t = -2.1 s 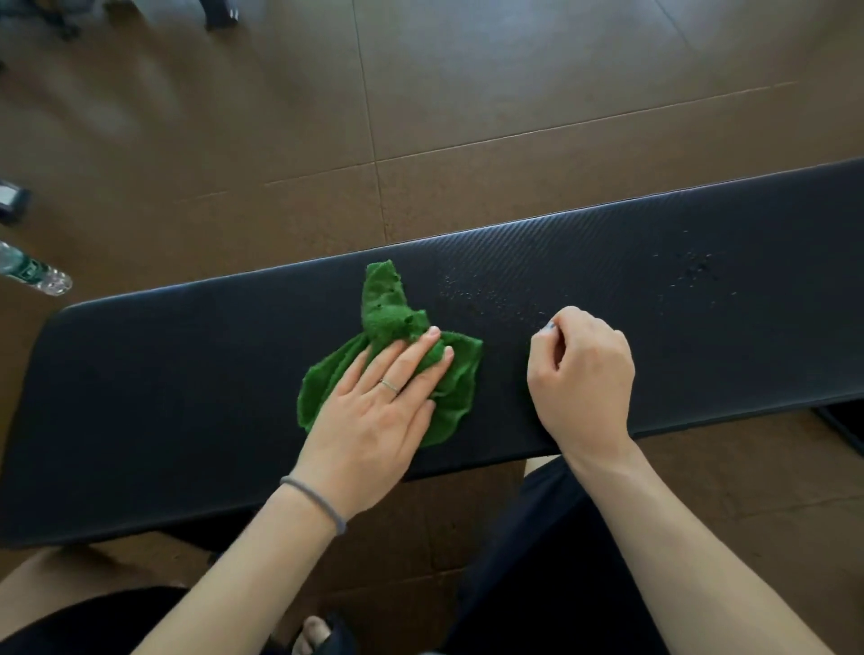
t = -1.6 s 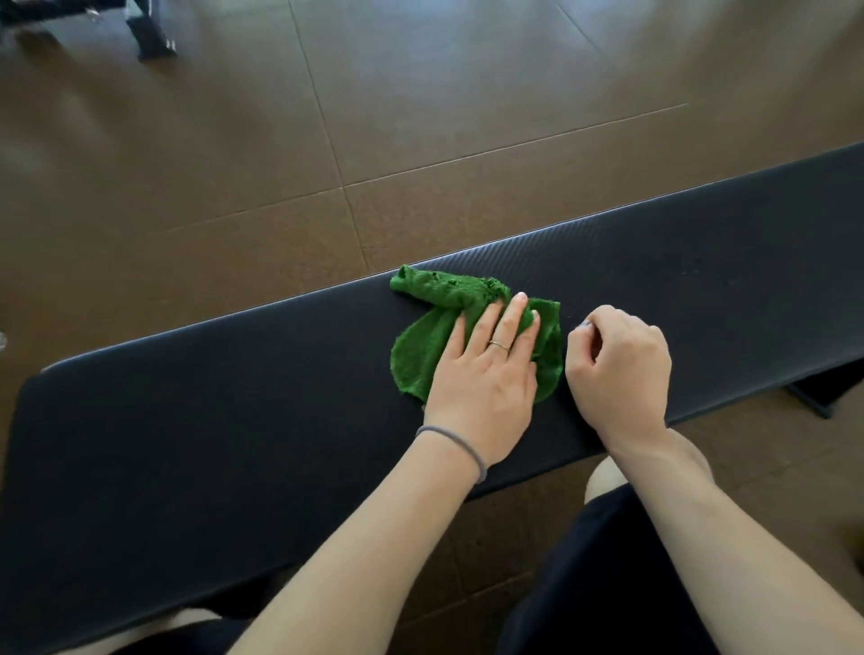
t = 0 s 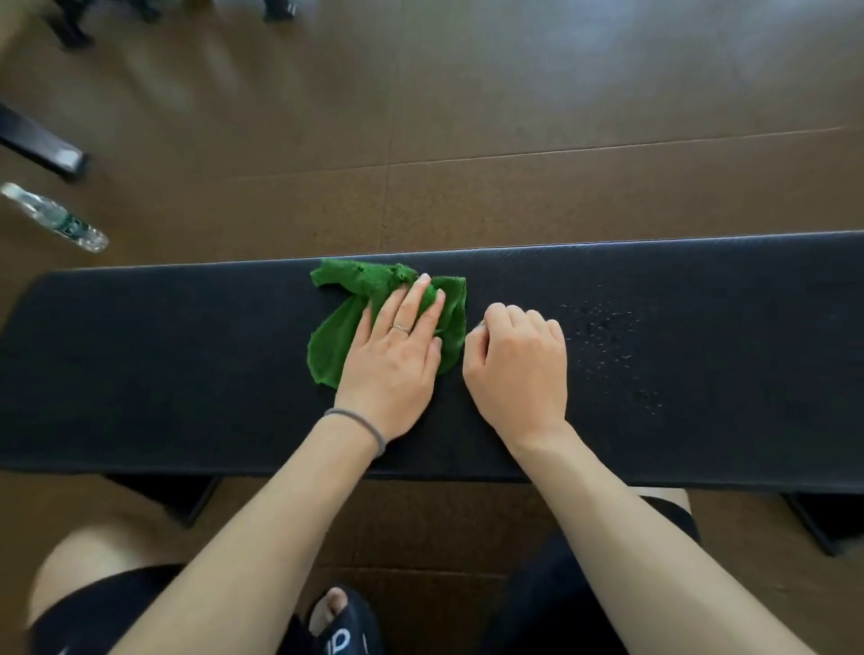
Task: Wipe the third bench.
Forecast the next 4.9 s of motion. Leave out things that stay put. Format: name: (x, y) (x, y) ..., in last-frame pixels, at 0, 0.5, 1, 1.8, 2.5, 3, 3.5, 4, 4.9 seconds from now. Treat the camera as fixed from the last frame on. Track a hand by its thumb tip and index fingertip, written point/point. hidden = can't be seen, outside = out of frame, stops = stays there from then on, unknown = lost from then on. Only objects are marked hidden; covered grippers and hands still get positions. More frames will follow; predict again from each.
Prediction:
green towel: (382, 313) (394, 259) (397, 354) (463, 337) (463, 366) (466, 370) (511, 358) (500, 369) (498, 387)
left hand: (434, 338)/(437, 295) (436, 264)/(445, 231) (443, 401)/(458, 353) (509, 388)/(527, 343) (502, 433)/(533, 391) (492, 416)/(511, 355) (419, 329)/(409, 283) (421, 337)/(411, 289) (421, 336)/(410, 288)
right hand: (490, 321)/(490, 345) (494, 317)/(494, 342) (516, 325)/(511, 351) (581, 351)/(565, 380) (586, 353)/(565, 377) (564, 357)/(572, 323) (482, 374)/(522, 325) (463, 404)/(488, 358) (455, 404)/(481, 361)

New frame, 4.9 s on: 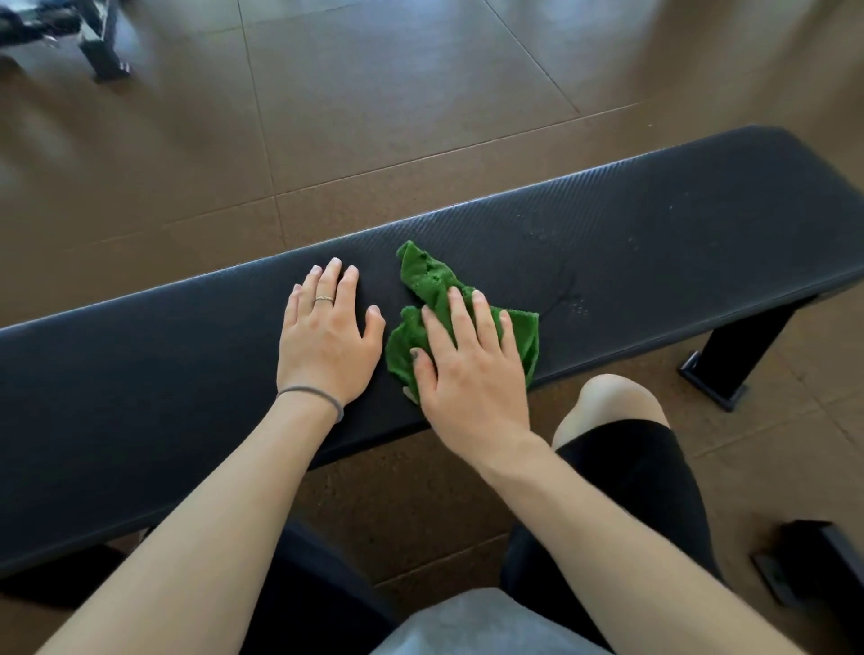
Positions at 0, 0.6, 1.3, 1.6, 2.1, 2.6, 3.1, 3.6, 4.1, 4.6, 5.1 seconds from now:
green towel: (454, 324) (475, 345) (596, 292) (466, 311) (407, 261) (520, 217) (613, 275) (558, 272) (378, 361) (489, 330) (585, 303)
left hand: (369, 306)/(345, 268) (369, 306)/(345, 268) (370, 304)/(346, 266) (370, 308)/(345, 269) (373, 305)/(344, 270) (373, 306)/(348, 270) (370, 308)/(345, 269) (361, 296)/(344, 263) (281, 263)/(287, 238) (416, 272)/(409, 262) (481, 275)/(477, 276)
right hand: (420, 349)/(431, 310) (458, 365)/(460, 336) (583, 292)/(587, 275) (431, 330)/(427, 294) (378, 264)/(369, 245) (483, 214)/(494, 195) (575, 280)/(591, 260) (526, 263)/(540, 238) (373, 383)/(363, 357) (490, 336)/(482, 311) (579, 316)/(569, 288)

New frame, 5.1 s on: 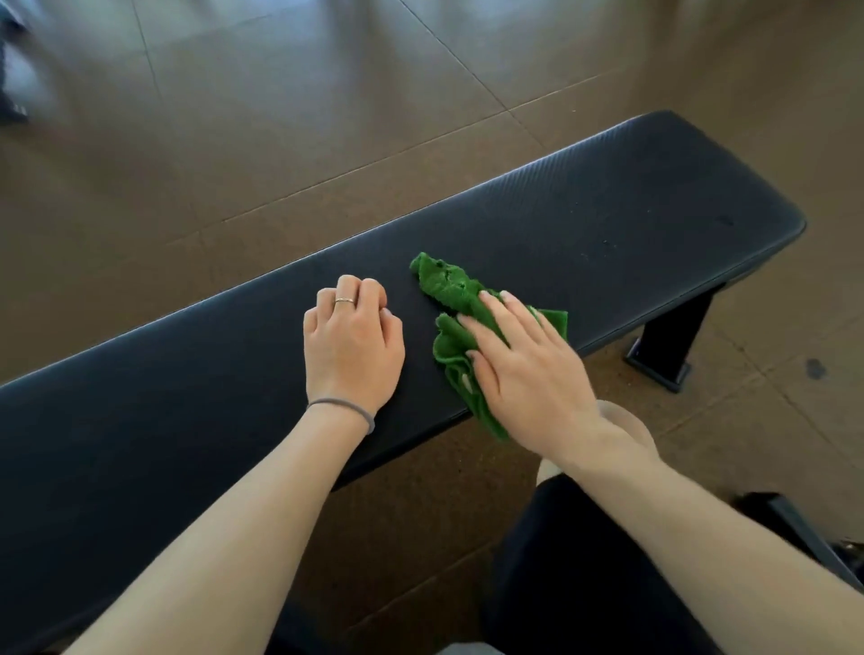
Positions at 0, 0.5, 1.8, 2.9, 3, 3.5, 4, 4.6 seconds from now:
green towel: (486, 331) (457, 321) (334, 393) (514, 274) (530, 245) (507, 301) (523, 290) (625, 248)
left hand: (379, 314)/(377, 314) (381, 319)/(378, 312) (337, 272)/(346, 269) (419, 302)/(415, 291) stops
right hand: (478, 347)/(472, 314) (440, 339)/(433, 306) (322, 407)/(330, 372) (505, 284)/(496, 261) (520, 248)/(516, 229) (498, 316)/(490, 287) (507, 304)/(505, 275) (615, 243)/(628, 222)

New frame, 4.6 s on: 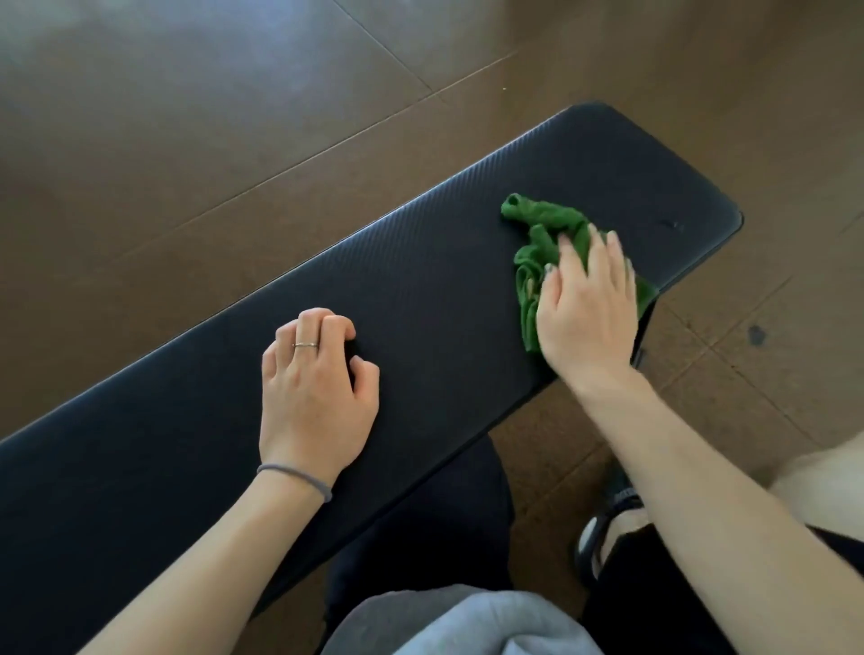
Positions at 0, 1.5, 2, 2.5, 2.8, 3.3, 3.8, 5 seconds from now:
green towel: (567, 267) (548, 230) (590, 219) (570, 214) (525, 206) (617, 237) (627, 237) (677, 250)
left hand: (351, 364)/(346, 344) (451, 211)/(439, 186) (461, 214)/(442, 197) stops
right hand: (555, 265)/(567, 236) (532, 235)/(538, 207) (570, 229)/(579, 200) (544, 220)/(552, 192) (513, 203)/(501, 174) (596, 252)/(600, 220) (609, 251)/(615, 222) (662, 254)/(696, 233)

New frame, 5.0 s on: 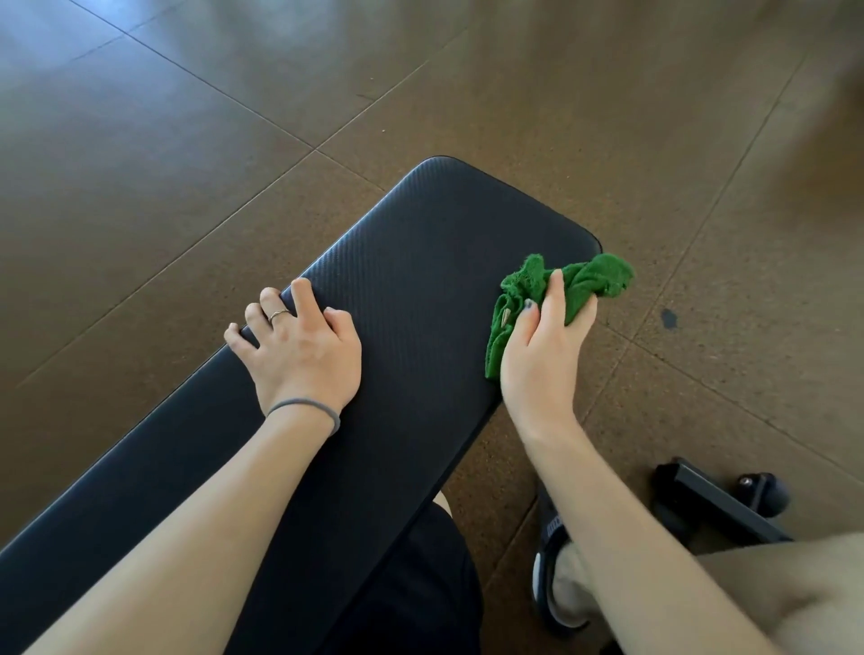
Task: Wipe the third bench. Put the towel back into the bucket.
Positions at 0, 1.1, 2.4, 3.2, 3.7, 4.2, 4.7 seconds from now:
green towel: (547, 297) (374, 257) (386, 289) (293, 369) (344, 342) (457, 195) hidden
left hand: (322, 314)/(305, 300) (322, 317)/(303, 306) (223, 300)/(236, 293) (209, 294)/(240, 334) (247, 270)/(276, 307) (399, 150)/(399, 162) unknown
right hand: (532, 306)/(560, 274) (354, 265)/(342, 253) (358, 302)/(365, 273) (259, 412)/(255, 383) (320, 364)/(319, 355) (457, 52)/(356, 161) unknown

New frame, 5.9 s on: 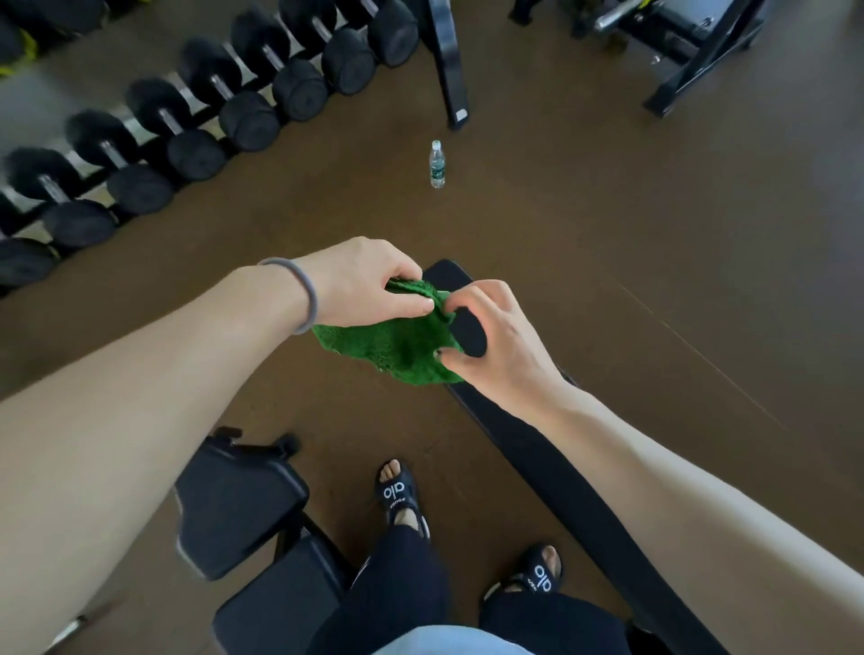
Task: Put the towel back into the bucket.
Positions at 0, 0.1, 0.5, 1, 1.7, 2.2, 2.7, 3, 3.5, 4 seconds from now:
green towel: (396, 335) (361, 319) (215, 271) (156, 216) (60, 180) outside outside outside outside outside
left hand: (438, 297)/(408, 316) (394, 278)/(367, 296) (233, 233)/(235, 237) (141, 135)/(141, 166) outside outside outside outside outside outside
right hand: (443, 352)/(443, 315) (401, 322)/(403, 309) (259, 264)/(262, 259) (204, 231)/(197, 207) (31, 155)/(34, 163) outside outside outside outside outside

